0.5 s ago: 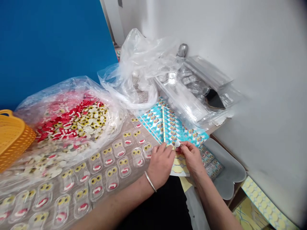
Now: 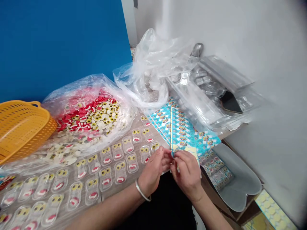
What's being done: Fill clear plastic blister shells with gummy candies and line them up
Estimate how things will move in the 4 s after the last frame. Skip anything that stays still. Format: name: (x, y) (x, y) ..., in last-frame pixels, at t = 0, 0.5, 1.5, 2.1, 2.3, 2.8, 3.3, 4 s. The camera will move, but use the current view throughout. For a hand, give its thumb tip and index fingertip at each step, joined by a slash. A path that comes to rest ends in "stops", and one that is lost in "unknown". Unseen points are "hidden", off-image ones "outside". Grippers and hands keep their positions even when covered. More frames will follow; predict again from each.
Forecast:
blue sticker label: (177, 151) (152, 147) (136, 137) (126, 139) (125, 141) (147, 151) (158, 148) (158, 149)
clear blister shell with gummies: (145, 155) (145, 155) (145, 155) (141, 156) (141, 155) (151, 148) (157, 149) (158, 148)
left hand: (165, 148)/(174, 154) (146, 148)/(144, 150) (126, 139)/(123, 138) (114, 143)/(113, 142) (115, 143)/(114, 143) (141, 148)/(141, 146) (153, 151)/(152, 152) (154, 149)/(154, 150)
right hand: (173, 163)/(171, 160) (168, 143)/(164, 136) (159, 154)/(156, 147) (143, 163)/(142, 160) (144, 161)/(143, 156) (169, 143)/(163, 139) (165, 146)/(164, 147) (163, 145)/(161, 144)

